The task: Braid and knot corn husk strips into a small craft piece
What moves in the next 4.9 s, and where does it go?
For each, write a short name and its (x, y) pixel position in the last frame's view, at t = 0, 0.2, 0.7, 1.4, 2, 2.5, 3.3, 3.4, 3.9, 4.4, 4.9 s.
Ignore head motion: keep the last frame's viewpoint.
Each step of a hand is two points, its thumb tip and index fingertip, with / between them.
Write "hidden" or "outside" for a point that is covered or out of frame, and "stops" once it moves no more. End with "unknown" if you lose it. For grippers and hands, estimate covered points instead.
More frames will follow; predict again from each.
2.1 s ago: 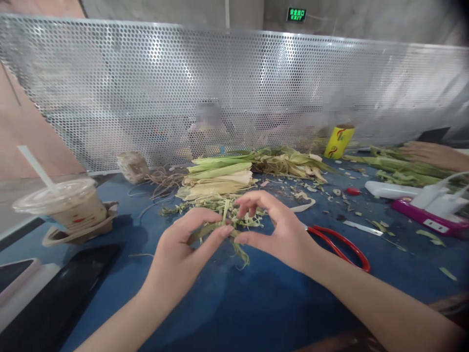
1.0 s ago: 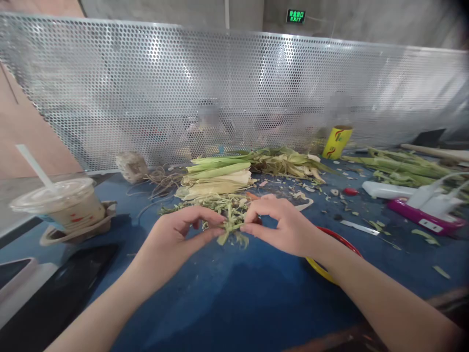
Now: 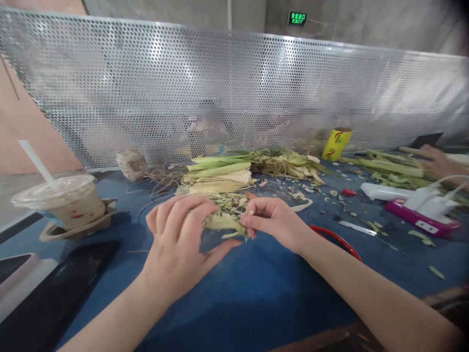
knotted green corn husk piece: (236, 227) (241, 224) (243, 220) (241, 229) (223, 224) (223, 227) (231, 224) (232, 225) (227, 222) (233, 228) (233, 235)
left hand: (232, 240)/(216, 213) (235, 239)/(220, 232) (232, 239)/(231, 254) (221, 219)/(227, 224) (215, 210)/(215, 213) (214, 212)/(212, 215) (223, 227)/(222, 227) (221, 229)/(225, 230) (218, 227)/(223, 231) (223, 230)/(225, 235) (219, 229)/(234, 222)
right hand: (239, 220)/(249, 226) (242, 215)/(254, 223) (247, 203)/(256, 217) (244, 215)/(257, 224) (226, 244)/(234, 232) (232, 243)/(253, 254) (235, 234)/(250, 244) (237, 233)/(252, 245) (246, 213)/(247, 228) (246, 229)/(247, 235) (244, 232)/(241, 239)

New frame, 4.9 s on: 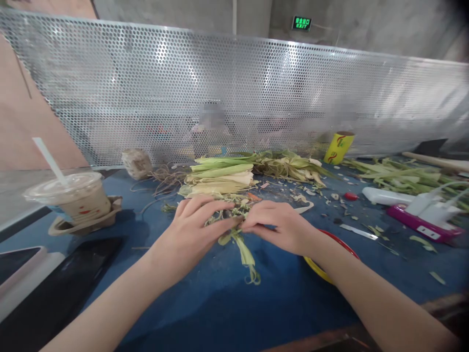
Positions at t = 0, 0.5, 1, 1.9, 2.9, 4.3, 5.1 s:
knotted green corn husk piece: (236, 234) (241, 238) (237, 230) (232, 231) (231, 222) (230, 220) (229, 234)
left hand: (222, 228)/(237, 221) (215, 229)/(229, 241) (223, 231)/(233, 213) (225, 231)/(233, 223) (228, 226)/(229, 217) (233, 232)/(224, 205) (234, 225)/(242, 228)
right hand: (247, 231)/(243, 238) (252, 230)/(248, 240) (250, 220)/(243, 225) (240, 242)/(232, 235) (235, 235)/(234, 233) (236, 233)/(239, 223) (233, 239)/(235, 230)

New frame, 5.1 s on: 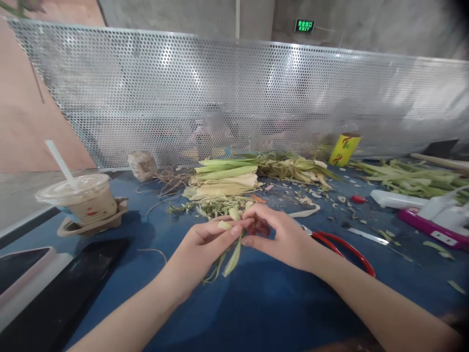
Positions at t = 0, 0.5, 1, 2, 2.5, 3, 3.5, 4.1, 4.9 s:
knotted green corn husk piece: (236, 237) (238, 241) (240, 227) (242, 231) (245, 229) (241, 225) (240, 222) (245, 245) (258, 247)
left hand: (241, 227)/(250, 231) (243, 247)/(216, 199) (247, 243)/(220, 197) (248, 242)/(194, 183) (246, 240)/(201, 186) (239, 231)/(239, 221) (237, 232)/(238, 233) (185, 184)/(194, 187) (213, 197)/(212, 193)
right hand: (241, 242)/(242, 233) (241, 265)/(237, 245) (244, 227)/(246, 231) (248, 228)/(252, 231) (243, 234)/(256, 234) (249, 230)/(244, 225) (247, 231)/(253, 221) (246, 253)/(240, 240) (311, 211)/(308, 205)

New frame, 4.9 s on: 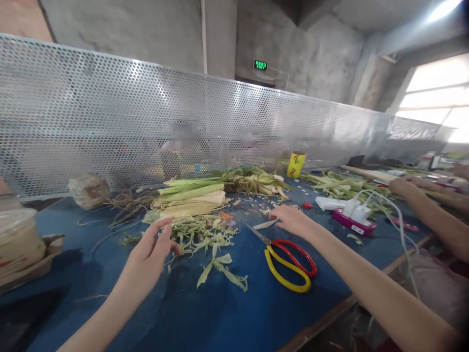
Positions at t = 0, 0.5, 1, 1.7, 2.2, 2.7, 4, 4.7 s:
pale cream corn husk strip: (265, 224) (231, 230) (179, 270) (176, 278) (182, 300) (191, 296) (198, 289) (198, 284)
left hand: (174, 226)/(175, 220) (191, 241)/(194, 232) (182, 241)/(177, 236) (188, 245)/(185, 244) (194, 254)/(199, 254) (196, 256)/(200, 254) (198, 259)/(201, 257) (198, 254)/(189, 227)
right hand: (271, 224)/(269, 219) (239, 237)/(238, 232) (192, 269)/(190, 262) (190, 268)/(196, 287) (191, 254)/(199, 275) (199, 258)/(206, 277) (201, 255)/(208, 270) (203, 246)/(209, 263)

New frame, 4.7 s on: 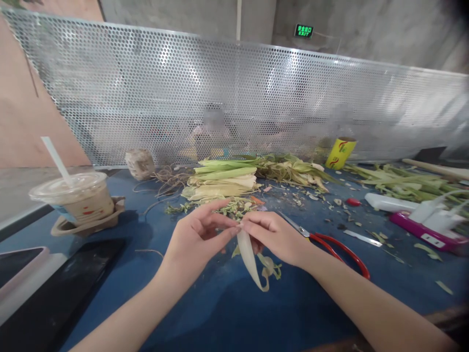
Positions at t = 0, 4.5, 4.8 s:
pale cream corn husk strip: (248, 258) (260, 248) (255, 251)
right hand: (243, 222)/(249, 240) (269, 221)/(286, 245) (259, 223)/(277, 247)

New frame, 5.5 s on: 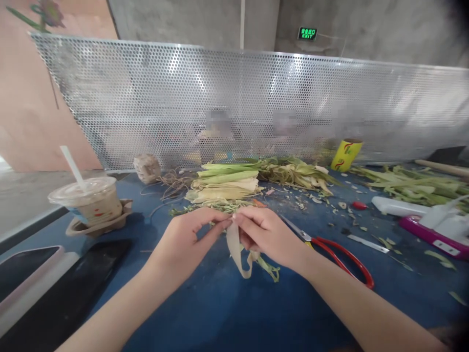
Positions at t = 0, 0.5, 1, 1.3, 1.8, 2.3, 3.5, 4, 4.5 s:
pale cream corn husk strip: (236, 250) (236, 262) (239, 266) (238, 260) (232, 261) (235, 262) (230, 258) (232, 261) (230, 255)
left hand: (227, 224)/(231, 228) (226, 232)/(237, 233) (230, 240)/(236, 240) (229, 240)/(232, 240) (226, 238)/(230, 241) (234, 239)/(234, 238) (232, 240)/(228, 236) stops
right hand: (234, 217)/(243, 240) (234, 229)/(239, 244) (232, 237)/(237, 249) (234, 236)/(241, 253) (233, 230)/(238, 249) (233, 239)/(238, 251) (230, 245)/(239, 247) (233, 239)/(236, 248) (233, 242)/(238, 245)

